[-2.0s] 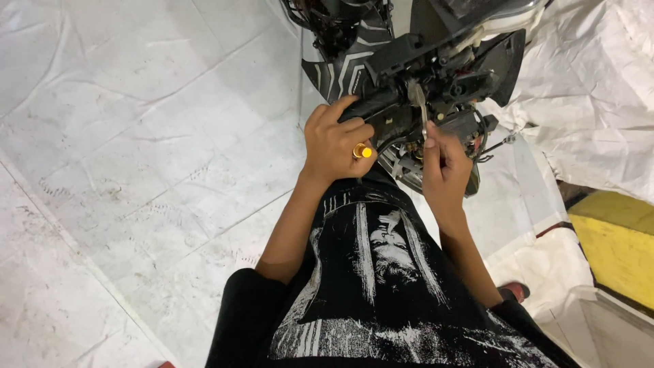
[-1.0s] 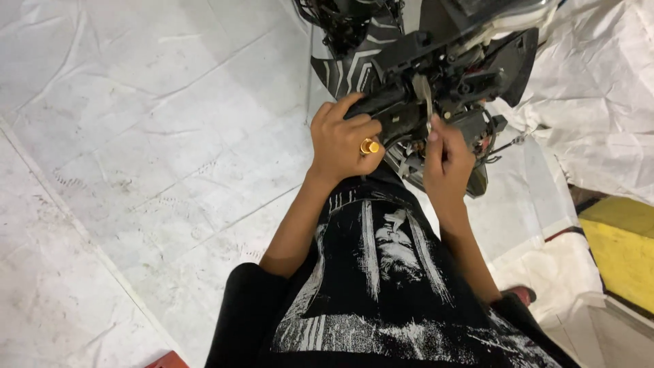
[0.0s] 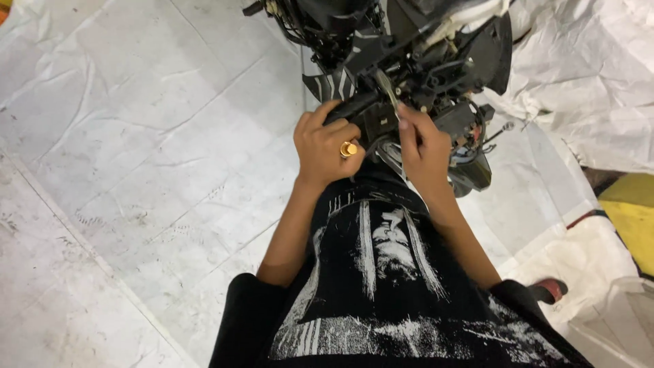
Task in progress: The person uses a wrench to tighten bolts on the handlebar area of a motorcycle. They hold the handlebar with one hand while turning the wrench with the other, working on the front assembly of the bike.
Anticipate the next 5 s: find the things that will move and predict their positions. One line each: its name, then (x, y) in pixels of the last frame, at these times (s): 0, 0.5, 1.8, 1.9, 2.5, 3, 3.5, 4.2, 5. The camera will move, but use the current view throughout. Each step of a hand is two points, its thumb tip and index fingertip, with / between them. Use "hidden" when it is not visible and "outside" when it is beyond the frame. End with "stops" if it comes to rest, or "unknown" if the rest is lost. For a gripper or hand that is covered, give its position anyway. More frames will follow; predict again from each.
small metal-colored brush tool: (393, 100) (399, 107) (394, 86) (396, 95) (408, 91) (405, 103) (414, 103) (412, 103) (408, 100)
clear spray bottle with gold top: (347, 151) (349, 155) (333, 139) (332, 144) (340, 137) (337, 140) stops
left hand: (357, 140)/(355, 141) (362, 146)/(360, 146) (347, 133)/(354, 127) (346, 134)/(352, 129) (353, 126)/(361, 118) (354, 126)/(358, 120) (354, 126)/(359, 122) (354, 129)/(357, 124) (352, 132)/(357, 129)
right hand: (411, 119)/(396, 110) (417, 121)/(404, 110) (418, 99)/(401, 91) (420, 102)/(402, 96) (426, 106)/(430, 110) (423, 111)/(427, 115) (431, 116)/(429, 124) (428, 118)/(421, 133) (424, 116)/(417, 129)

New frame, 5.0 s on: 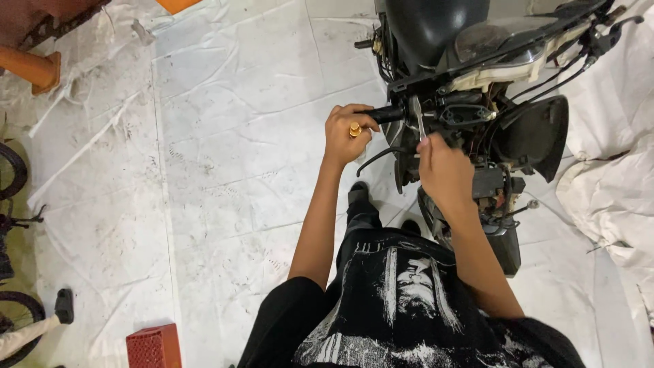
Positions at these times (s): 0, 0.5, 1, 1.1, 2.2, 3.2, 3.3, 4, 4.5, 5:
small metal-colored brush tool: (421, 126) (421, 125) (423, 133) (422, 125) (415, 134) (422, 130) (422, 127) (420, 125) (419, 139) (435, 158)
clear spray bottle with gold top: (356, 135) (358, 139) (357, 138) (359, 139) (359, 140) (359, 142) (357, 140) (359, 142) (359, 143) (331, 175)
left hand: (370, 134)/(375, 135) (371, 135)/(377, 136) (371, 136)/(376, 136) (373, 137)/(377, 136) (373, 132)/(377, 133) (372, 133)/(376, 133) (372, 134)/(375, 134) (374, 134)/(378, 135) (375, 134)/(378, 134) (314, 167)/(327, 167)
right hand: (429, 141)/(424, 155) (429, 142)/(422, 154) (431, 144)/(419, 157) (431, 139)/(419, 151) (425, 145)/(418, 160) (431, 142)/(425, 153) (430, 139)/(425, 150) (427, 140)/(426, 148) (427, 149)/(421, 163) (439, 174)/(433, 182)

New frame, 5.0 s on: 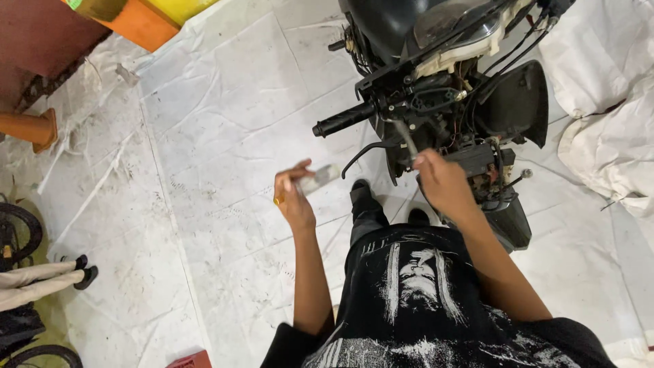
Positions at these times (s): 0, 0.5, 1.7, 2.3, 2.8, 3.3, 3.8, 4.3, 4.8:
small metal-colored brush tool: (411, 145) (400, 149) (390, 145) (426, 133) (411, 132) (451, 118) (442, 133) (438, 129) (431, 133)
clear spray bottle with gold top: (311, 183) (350, 214) (376, 224) (371, 225) (378, 227) (364, 240) (352, 262) (351, 239) (344, 220)
left hand: (291, 179)/(305, 175) (335, 183)/(356, 201) (383, 203)/(391, 226) (371, 207)/(382, 224) (380, 213)/(389, 230) (378, 230)/(379, 236) (362, 264)/(354, 267) (373, 238)/(367, 233) (366, 223)/(360, 218)
right hand: (417, 160)/(414, 169) (413, 167)/(411, 170) (398, 156)/(403, 160) (429, 151)/(427, 156) (423, 148)/(420, 154) (451, 142)/(445, 147) (451, 149)/(443, 156) (445, 144)/(436, 152) (445, 143)/(435, 151)

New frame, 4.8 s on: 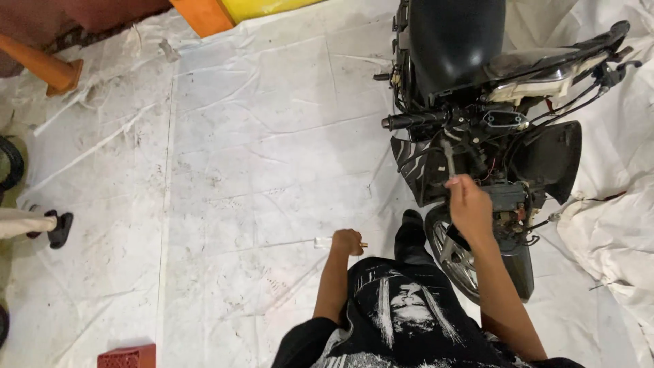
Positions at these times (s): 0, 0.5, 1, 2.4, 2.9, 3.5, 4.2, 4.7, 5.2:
small metal-colored brush tool: (452, 169) (443, 164) (458, 155) (428, 162) (445, 152) (427, 160) (438, 158) (408, 171) (420, 164)
clear spray bottle with gold top: (338, 243) (360, 246) (381, 149) (404, 129) (402, 127) (404, 129) (404, 129) stops
left hand: (359, 251)/(354, 246) (374, 250)/(371, 249) (393, 146)/(394, 138) (428, 124)/(417, 125) (424, 123)/(417, 124) (424, 124)/(418, 121) (427, 121)/(418, 120) (429, 121)/(419, 122) (426, 119)/(414, 119)
right hand: (462, 180)/(451, 186) (446, 178)/(436, 184) (459, 168)/(450, 174) (439, 171)/(428, 182) (444, 169)/(432, 177) (431, 171)/(420, 178) (436, 168)/(429, 177) (416, 181)/(408, 188) (429, 175)/(420, 183)

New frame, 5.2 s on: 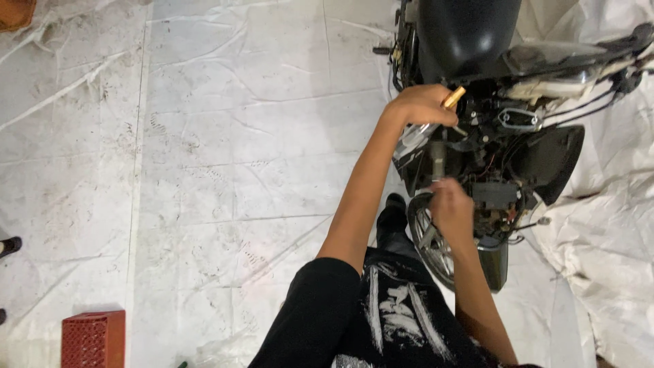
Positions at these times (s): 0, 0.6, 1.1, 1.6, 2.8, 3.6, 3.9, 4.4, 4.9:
small metal-colored brush tool: (437, 172) (436, 170) (443, 170) (456, 167) (435, 171) (421, 180) (424, 179) (444, 172) (424, 170)
right hand: (446, 185)/(434, 192) (446, 182)/(432, 191) (444, 184)/(431, 194) (452, 181)/(438, 186) (442, 185)/(429, 189) (431, 187)/(417, 196) (433, 185)/(420, 197) (444, 181)/(429, 186) (431, 181)/(417, 191)

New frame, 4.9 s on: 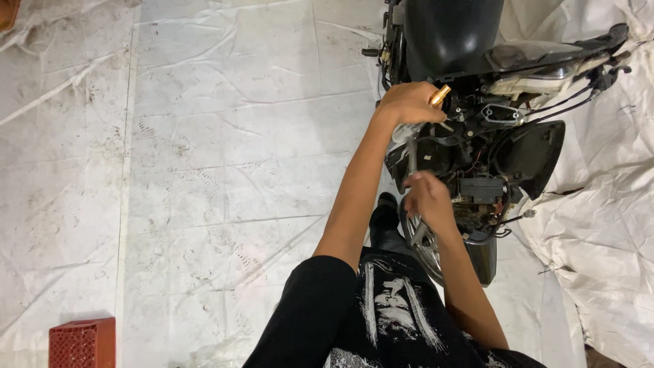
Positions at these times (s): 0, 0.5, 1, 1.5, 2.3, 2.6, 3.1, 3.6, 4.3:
small metal-colored brush tool: (413, 166) (417, 168) (429, 164) (433, 162) (418, 169) (418, 169) (436, 167) (438, 169) (445, 172)
left hand: (438, 123)/(426, 120) (437, 124)/(425, 121) (436, 129)/(426, 122) (435, 128)/(429, 122) (435, 132)/(434, 125) (434, 130)/(433, 125) (432, 132)/(431, 129) (434, 132)/(432, 128) (429, 133)/(429, 129)
right hand: (420, 176)/(407, 186) (422, 179)/(410, 192) (436, 177)/(423, 185) (435, 178)/(421, 186) (430, 180)/(414, 190) (428, 180)/(417, 187) (433, 183)/(421, 188) (443, 183)/(428, 191) (446, 182)/(430, 186)

